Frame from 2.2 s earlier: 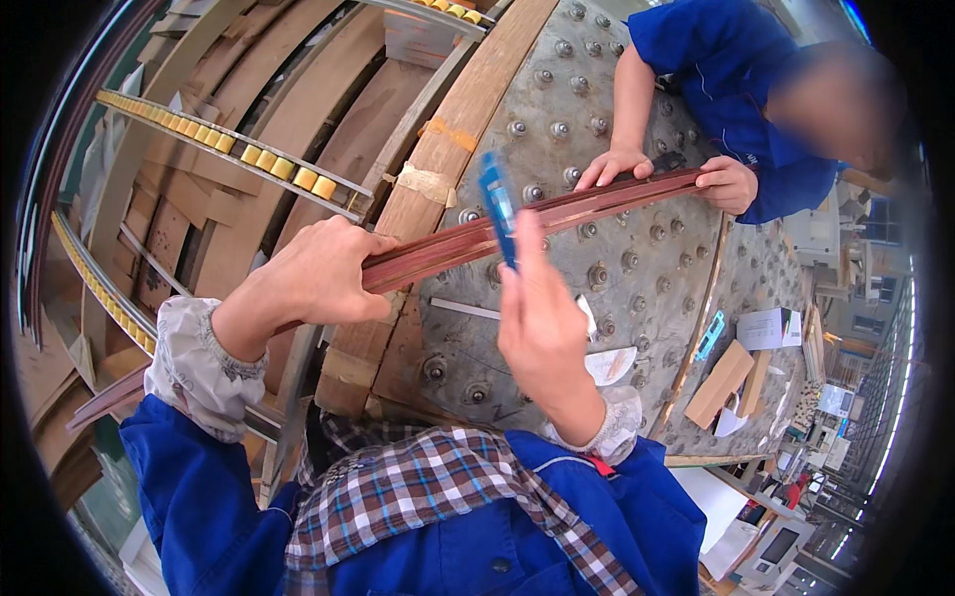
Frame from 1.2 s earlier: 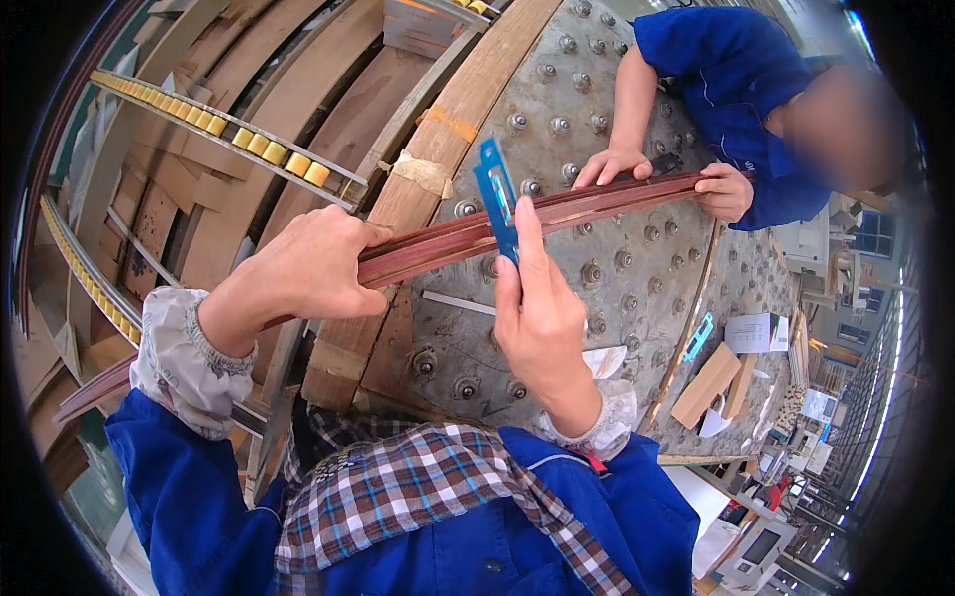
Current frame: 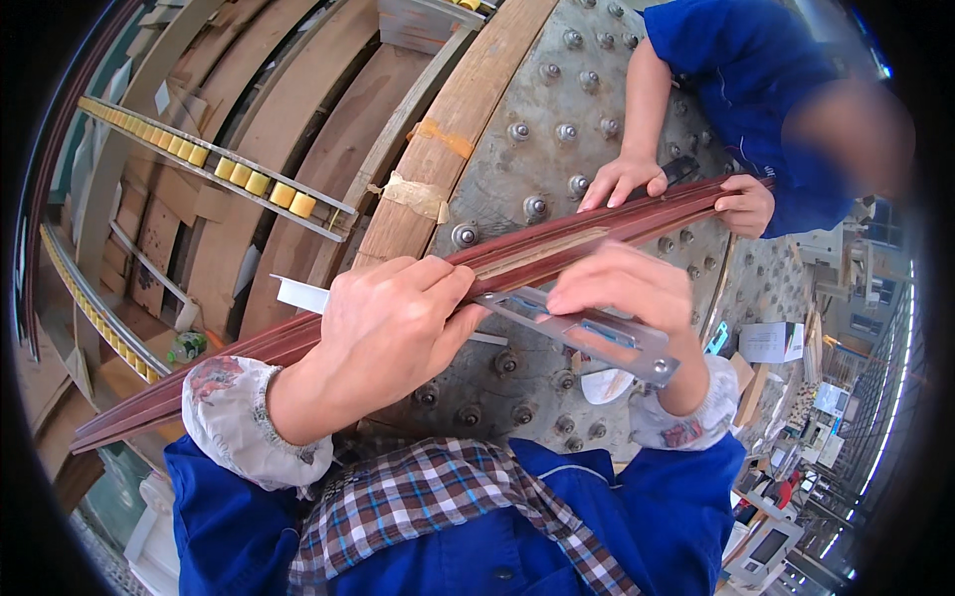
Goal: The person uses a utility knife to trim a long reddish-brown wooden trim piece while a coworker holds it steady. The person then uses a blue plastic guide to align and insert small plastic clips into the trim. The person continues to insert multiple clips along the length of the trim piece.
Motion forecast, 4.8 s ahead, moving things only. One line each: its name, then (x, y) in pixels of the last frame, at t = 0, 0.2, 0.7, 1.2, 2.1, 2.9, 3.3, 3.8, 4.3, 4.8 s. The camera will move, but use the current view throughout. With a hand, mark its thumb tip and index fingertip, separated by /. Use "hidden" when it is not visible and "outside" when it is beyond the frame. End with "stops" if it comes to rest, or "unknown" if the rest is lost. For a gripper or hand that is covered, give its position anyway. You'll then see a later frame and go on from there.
long reddish-brown wooden trim: (515, 261) (498, 259) (504, 247) (506, 240) (512, 247) (594, 229) (612, 219) (614, 215) (614, 215) (615, 222)
silver strike plate with blue backing: (582, 329) (571, 302) (572, 345) (573, 346) (626, 328) (674, 278) (672, 285) (664, 285) (675, 265) (711, 311)
white plastic strike box insert: (310, 297) (307, 301) (308, 303) (311, 298) (305, 296) (347, 267) (439, 239) stops
left hand: (463, 316)/(464, 280) (462, 318)/(461, 282) (459, 324)/(463, 281) (451, 325)/(463, 278) (465, 313)/(461, 271) (496, 291)/(491, 258) (574, 268)/(588, 215) (576, 265)/(584, 229) (576, 266)/(581, 224) (575, 247)/(566, 230)
right hand: (565, 324)/(560, 298) (525, 298)/(520, 269) (527, 304)/(537, 293) (520, 300)/(538, 293) (571, 289)/(594, 288) (632, 255)/(647, 247) (626, 258)/(637, 246) (623, 259)/(630, 244) (630, 254)/(641, 240) (647, 279)/(675, 273)

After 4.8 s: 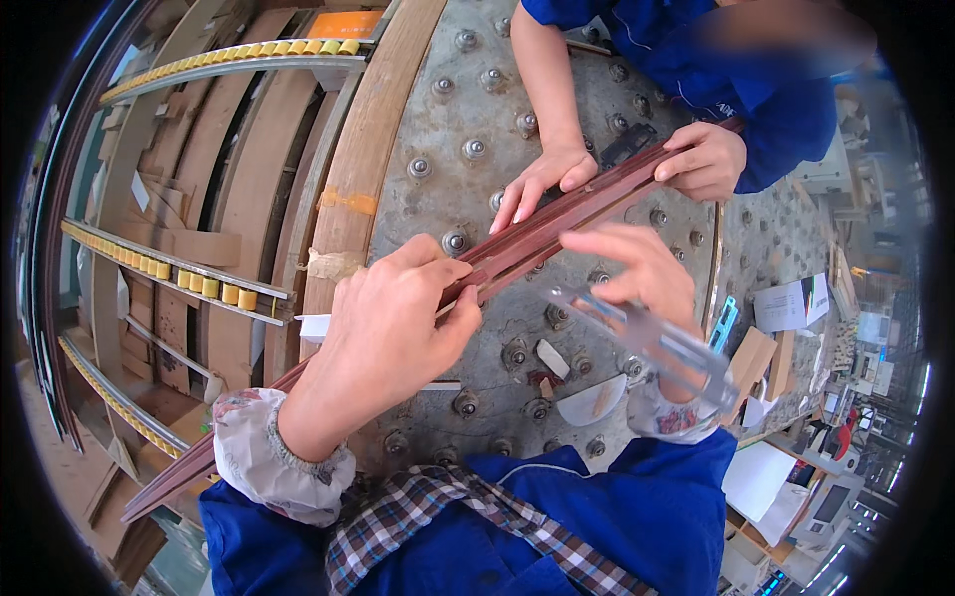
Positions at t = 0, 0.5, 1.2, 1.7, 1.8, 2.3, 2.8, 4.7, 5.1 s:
long reddish-brown wooden trim: (485, 265) (414, 319) (414, 364) (449, 362) (452, 363) (443, 345) stops
silver strike plate with blue backing: (645, 343) (551, 364) (557, 385) stops
white plastic strike box insert: (318, 328) (194, 406) (230, 449) (293, 467) (294, 465) (353, 458) (435, 440) (471, 354) (470, 365)
left hand: (464, 295)/(458, 276) (332, 399)/(298, 342) (318, 439)/(302, 399) (358, 436)/(361, 417) (359, 433)/(363, 416) (402, 463)/(383, 435) (428, 451)/(423, 432) (452, 389)/(453, 383) (440, 415)/(444, 398)
right hand: (575, 305)/(603, 293) (594, 337)/(589, 331) (560, 268)/(547, 252) (559, 323)/(553, 308) (560, 327)/(552, 319) (466, 439)/(463, 410) (463, 433)/(465, 423) (494, 369)/(502, 343) (529, 341)/(512, 335)

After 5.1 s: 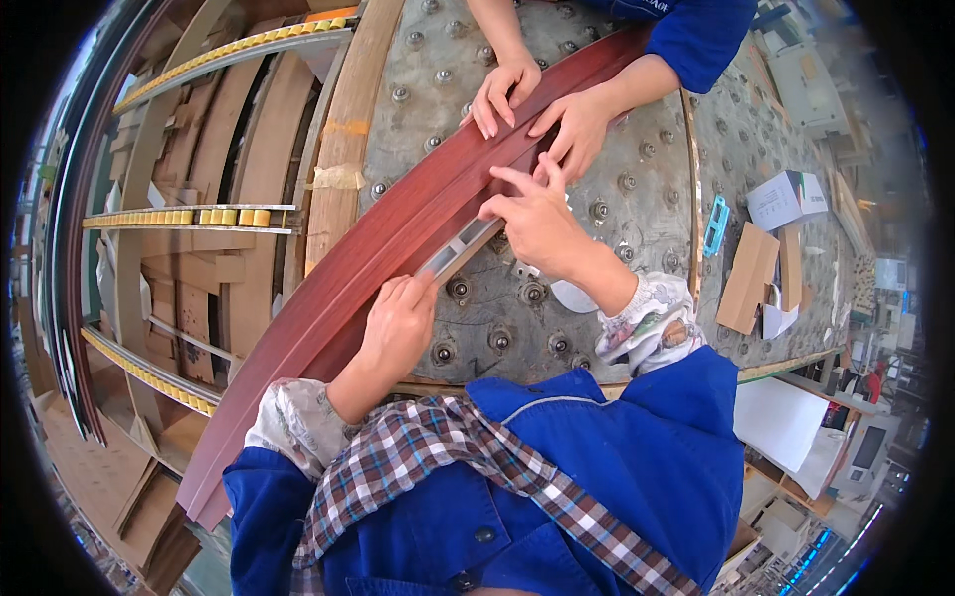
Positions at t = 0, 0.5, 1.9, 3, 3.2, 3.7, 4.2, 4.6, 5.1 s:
blue-filmed metal strike plate: (715, 226) (715, 226) (479, 269) (469, 246) (468, 248) (468, 250) (469, 255) stops
left hand: (433, 303)/(436, 285) (415, 303)/(420, 283) (461, 303)/(466, 275) (437, 294)/(423, 277) (438, 298)/(423, 281) (439, 299)/(424, 284) (439, 299)/(423, 284) (437, 300)/(421, 285) (430, 314)/(416, 298)
right hand: (508, 219)/(492, 215) (566, 201)/(549, 196) (480, 294)/(477, 290) (489, 218)/(492, 253) (488, 218)/(492, 256) (487, 219)/(490, 257) (511, 231)/(497, 203) (512, 235)/(493, 208) (518, 238)/(498, 209)

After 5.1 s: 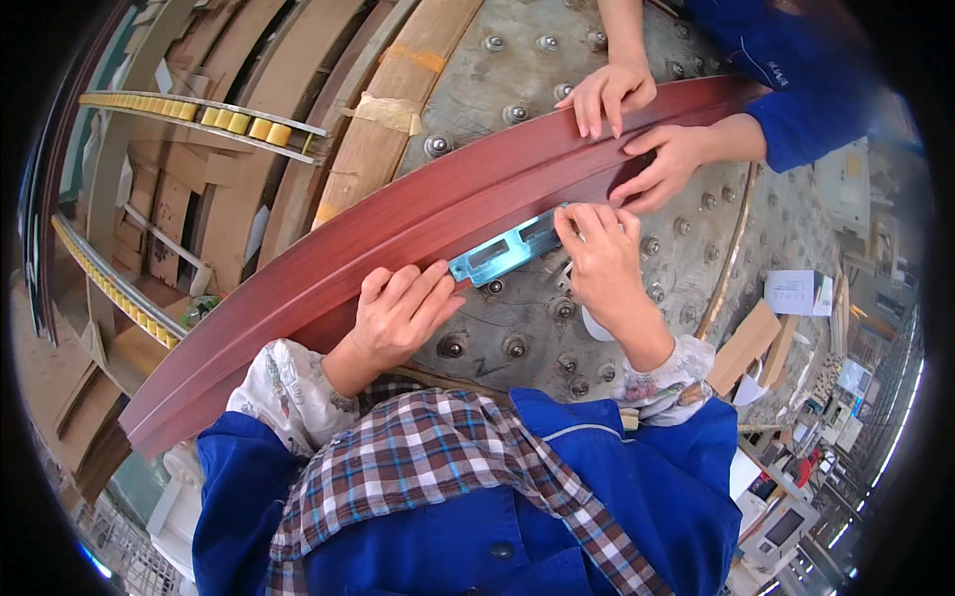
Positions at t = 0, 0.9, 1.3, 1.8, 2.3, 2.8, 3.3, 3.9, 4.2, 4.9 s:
blue-filmed metal strike plate: (507, 249) (508, 222) (443, 222) (521, 251) (520, 253) (514, 244) stops
white plastic strike box insert: (506, 252) (506, 252) (484, 257) (689, 281) (701, 274) stops
left hand: (453, 303)/(446, 284) (454, 257)/(462, 242) (386, 259)/(385, 252) (460, 284)/(470, 271) (475, 298)/(484, 286) (471, 301)/(476, 292) (472, 302)/(477, 291) (472, 299)/(475, 287) (475, 297)/(478, 285) (462, 295)/(469, 279)
right hand: (572, 251)/(563, 214) (572, 250)/(574, 233) (503, 241)/(519, 237) (656, 281)/(679, 257) (536, 270)/(538, 259) (529, 267)/(531, 258) (530, 265)/(533, 257) (529, 267)/(530, 251) (529, 267)/(532, 253) (562, 255)/(561, 233)

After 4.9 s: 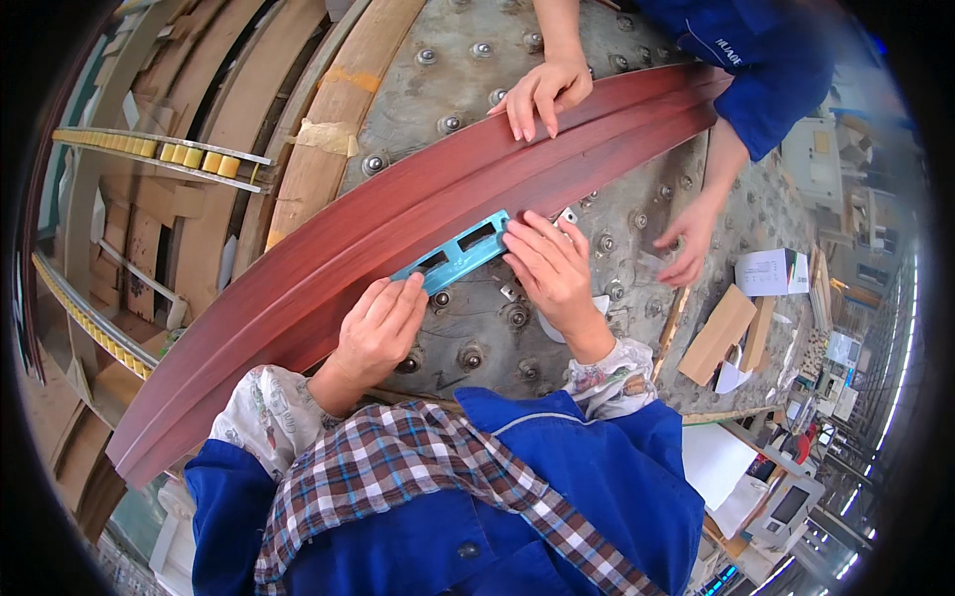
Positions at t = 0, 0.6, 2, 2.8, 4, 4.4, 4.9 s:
long reddish-brown wooden trim: (433, 209) (433, 209) (420, 183) (388, 166) (403, 164) (392, 170) (385, 172)
blue-filmed metal strike plate: (455, 255) (453, 252) (422, 189) (387, 155) (400, 150) (396, 152) (392, 156)
left hand: (412, 310)/(417, 293) (399, 304)/(410, 288) (330, 278)/(360, 217) (343, 208)/(329, 171) (351, 216)/(336, 180) (353, 215)/(337, 179) (337, 210)/(342, 193)
right hand: (509, 261)/(505, 240) (520, 246)/(504, 223) (481, 192)/(474, 158) (461, 146)/(466, 111) (462, 158)/(473, 115) stops

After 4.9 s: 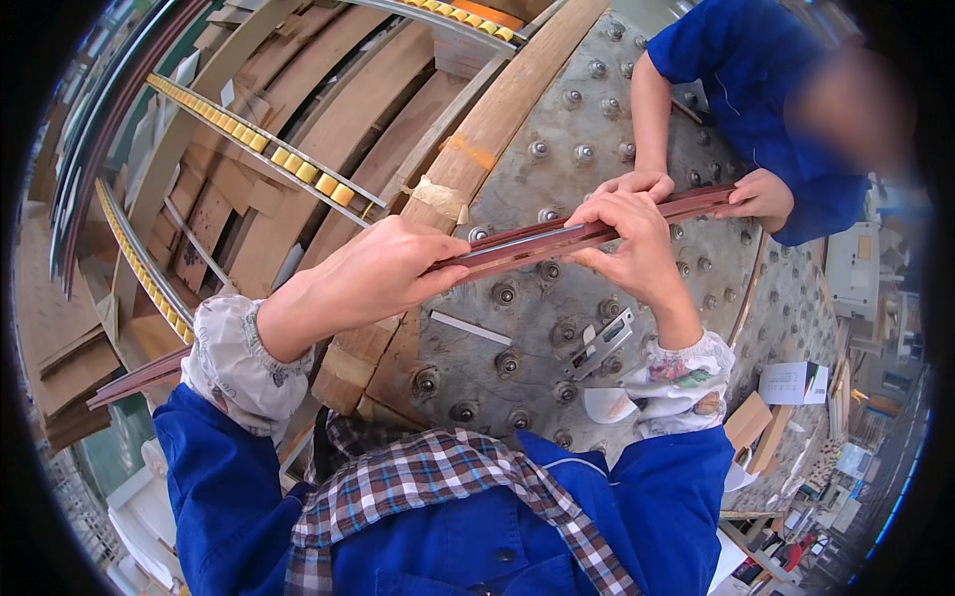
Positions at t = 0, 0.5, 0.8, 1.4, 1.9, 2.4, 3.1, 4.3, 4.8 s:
long reddish-brown wooden trim: (500, 252) (531, 240) (528, 245) (518, 277) (517, 295) stops
blue-filmed metal strike plate: (510, 241) (527, 243) (524, 243) (527, 302) (526, 331) (521, 329) (521, 328) (443, 335) (545, 418)
left hand: (461, 276)/(464, 261) (460, 277)/(465, 261) (460, 287)/(465, 256) (465, 346)/(479, 319) (478, 359)/(481, 344) (466, 364)/(475, 349) (482, 373)/(488, 350) (408, 340)/(420, 331) (524, 415)/(519, 402)
right hand: (565, 256)/(578, 225) (566, 260)/(580, 227) (566, 260)/(580, 226) (578, 310)/(583, 288) (570, 331)/(567, 319) (553, 350)/(558, 322) (555, 363)/(559, 346) (558, 347)/(553, 330) (598, 396)/(562, 381)

